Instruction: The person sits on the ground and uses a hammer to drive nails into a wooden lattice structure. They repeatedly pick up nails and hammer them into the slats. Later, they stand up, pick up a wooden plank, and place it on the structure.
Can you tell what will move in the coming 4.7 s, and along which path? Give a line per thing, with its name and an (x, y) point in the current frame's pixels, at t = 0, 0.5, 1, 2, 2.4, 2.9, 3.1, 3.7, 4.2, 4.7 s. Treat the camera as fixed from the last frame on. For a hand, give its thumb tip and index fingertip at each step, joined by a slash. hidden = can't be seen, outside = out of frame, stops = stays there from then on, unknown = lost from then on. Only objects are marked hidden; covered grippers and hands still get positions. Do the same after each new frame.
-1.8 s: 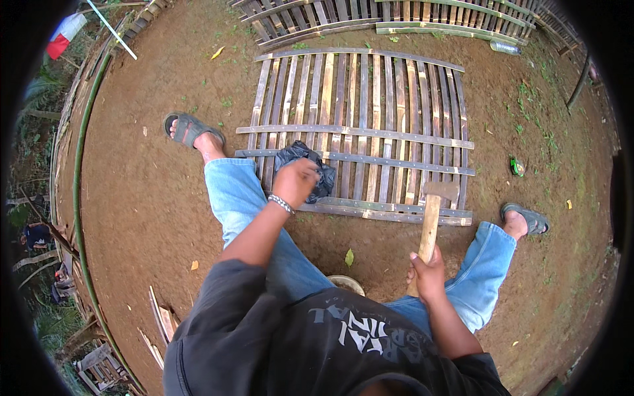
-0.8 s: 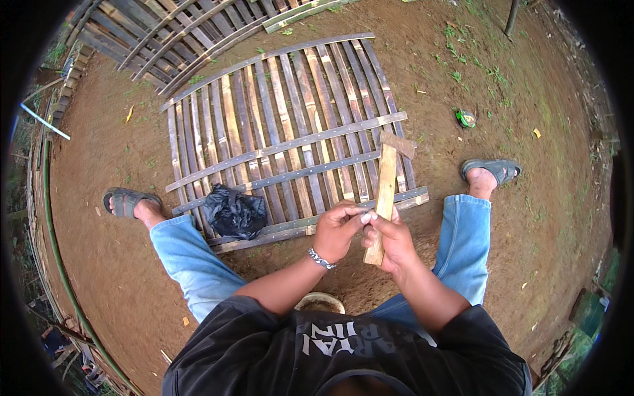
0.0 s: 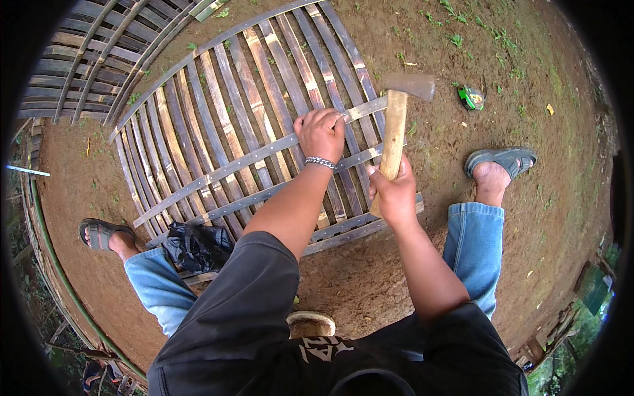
hatchet with wooden handle: (395, 129) (370, 134) (366, 134) (365, 133) (367, 138) (397, 124) (373, 137) (391, 158) (396, 206) (347, 267)
left hand: (341, 118)/(340, 118) (341, 118)/(341, 118) (340, 118)/(341, 119) (319, 102)/(306, 81) (321, 105)/(310, 81) (318, 102)/(309, 80) (319, 102)/(310, 79) (311, 106)/(300, 84) (198, 262)/(199, 263) (210, 250)/(208, 241)
right hand: (370, 168)/(382, 151) (379, 182)/(387, 154) (381, 180)/(386, 152) (379, 178)/(384, 150) (380, 181)/(386, 153) (391, 170)/(403, 144) (384, 182)/(390, 154) (398, 201)/(404, 173) (385, 235)/(389, 228) (344, 304)/(352, 279)

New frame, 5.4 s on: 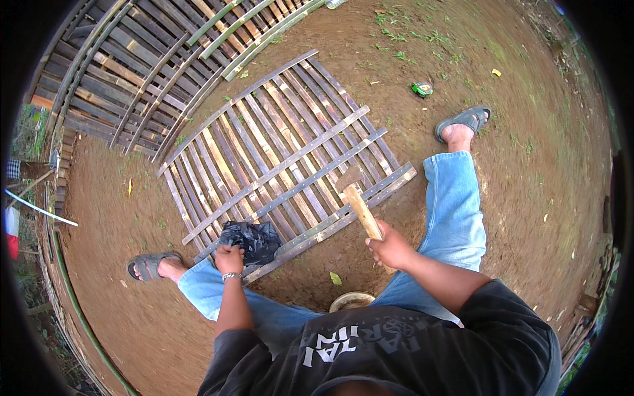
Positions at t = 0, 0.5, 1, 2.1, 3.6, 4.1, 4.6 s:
hatchet with wooden handle: (362, 210) (402, 150) (399, 118) (371, 122) (375, 112) (420, 100) (414, 108)
small metal nail: hidden (300, 161) (350, 120) (353, 118) hidden hidden hidden
left hand: (234, 246)/(232, 249) (298, 162)/(293, 159) (350, 121)/(347, 121) (351, 122)/(351, 121) (338, 125)/(323, 113) unknown
right hand: (367, 242)/(367, 224) (402, 180)/(403, 164) (402, 144)/(401, 132) (388, 145)/(386, 127) (385, 140)/(387, 121) (392, 138)/(398, 122) (388, 135)/(391, 117)

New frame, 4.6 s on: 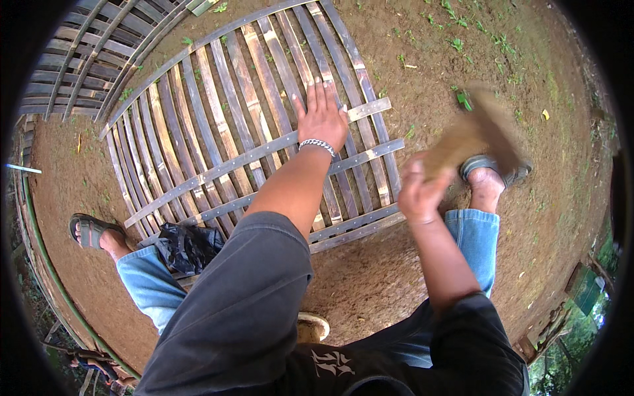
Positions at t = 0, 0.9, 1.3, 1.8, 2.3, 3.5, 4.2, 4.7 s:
hatchet with wooden handle: (461, 144) (342, 219) (324, 289) (329, 293) (323, 290) (243, 266) (191, 350) (145, 353)
black plastic bag: (189, 248) (189, 248) (208, 236) (115, 298) (196, 355) outside outside outside
left hand: (339, 110)/(324, 85) (266, 279)/(250, 257) (215, 239)/(203, 233) (109, 316)/(106, 313) (189, 361)/(188, 363) outside (181, 364)/(180, 331) (130, 340)/(133, 338)
right hand: (406, 162)/(421, 140) (338, 248)/(342, 236) (323, 318)/(325, 303) (326, 313)/(329, 303) (320, 312)/(326, 297) (272, 284)/(277, 273) (235, 372)/(216, 352) (385, 190)/(392, 167)

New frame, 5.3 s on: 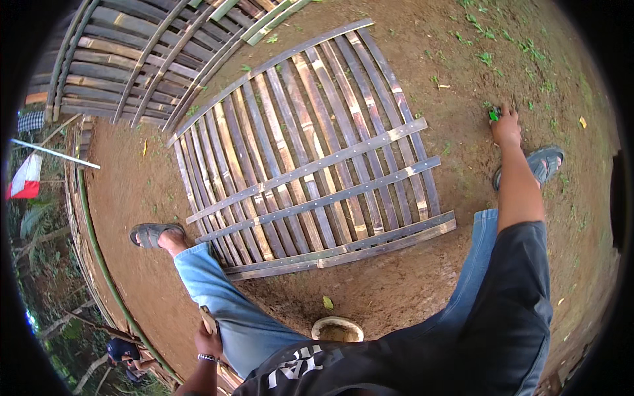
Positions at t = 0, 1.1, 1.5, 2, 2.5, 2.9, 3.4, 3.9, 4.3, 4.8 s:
hatchet with wooden handle: (209, 325) (211, 350) (175, 323) (299, 248) (330, 325) (323, 332) (327, 343) (309, 340) (320, 356) (302, 361)
green tape measure: (494, 115) (199, 346) (259, 350) (265, 385) stops
left hand: (214, 326)/(210, 318) (196, 352)/(196, 341) (248, 357)/(248, 357) (216, 354)/(218, 349) outside outside outside outside outside outside
right hand: (491, 119)/(504, 104) (254, 375)/(224, 352) (218, 347)/(201, 330) (348, 281)/(347, 269) (360, 361)/(363, 343) (350, 372)/(359, 350) (347, 378)/(358, 356) (339, 373)/(342, 353) (349, 378)/(350, 367) (350, 384)/(355, 361)

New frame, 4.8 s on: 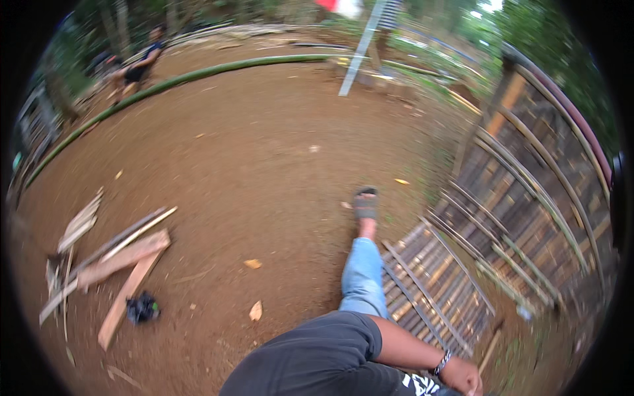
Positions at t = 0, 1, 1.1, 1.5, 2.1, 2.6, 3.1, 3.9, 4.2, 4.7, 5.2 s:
hatchet with wooden handle: (489, 350) (539, 310) (543, 304) (524, 281) (477, 309) (333, 320) (178, 260) (174, 314) (162, 298) (166, 282) (263, 303)
thick reddish wooden plank: (124, 258) (124, 258) (124, 258) (124, 258) (124, 258) (124, 258) (124, 258) (121, 263) (126, 257) (153, 253) (261, 265)
left hand: outside (473, 311)/(474, 307) (490, 294)/(491, 290) (468, 296)/(470, 292) (279, 314)/(277, 309) (177, 327)/(179, 332) (175, 253)/(184, 257) (169, 307)/(172, 309) (154, 291)/(159, 292) (170, 265)/(175, 270) (274, 289)/(272, 289)
right hand: (469, 380)/(473, 373) (522, 331)/(523, 330) (528, 322)/(528, 320) (515, 298)/(516, 296) (482, 323)/(483, 324) (354, 338)/(354, 330) (195, 271)/(195, 260) (173, 257)/(164, 244) (168, 250)/(168, 269) (203, 255)/(201, 281) (285, 297)/(290, 297)

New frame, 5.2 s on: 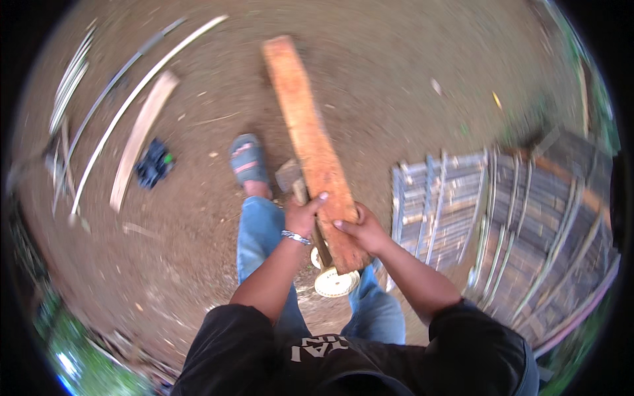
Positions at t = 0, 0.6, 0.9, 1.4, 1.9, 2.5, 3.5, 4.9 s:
hatchet with wooden handle: (305, 206) (328, 194) (342, 223) (340, 241) (320, 236) (319, 241) (357, 282) (349, 290)
thick reddish wooden plank: (316, 153) (351, 189) (365, 215) (348, 188) (324, 203) (325, 215) (377, 260) (364, 267)
bamboo lattice panel: (438, 213) (438, 213) (438, 213) (438, 213) (412, 202) (439, 221) (505, 274) (464, 276)
left hand: (324, 195)/(319, 184) (329, 171)/(322, 174) (356, 195)/(346, 200) (362, 221)/(353, 214) (338, 224)/(335, 222) (336, 228)/(333, 227) (380, 272)/(374, 268) (371, 278)/(369, 270)
right hand: (335, 222)/(337, 208) (382, 267)/(382, 249) (387, 290)/(389, 275) (370, 269)/(375, 255) (390, 230)/(400, 220) (405, 251)/(419, 242) (525, 329)/(523, 322) (447, 324)/(451, 316)

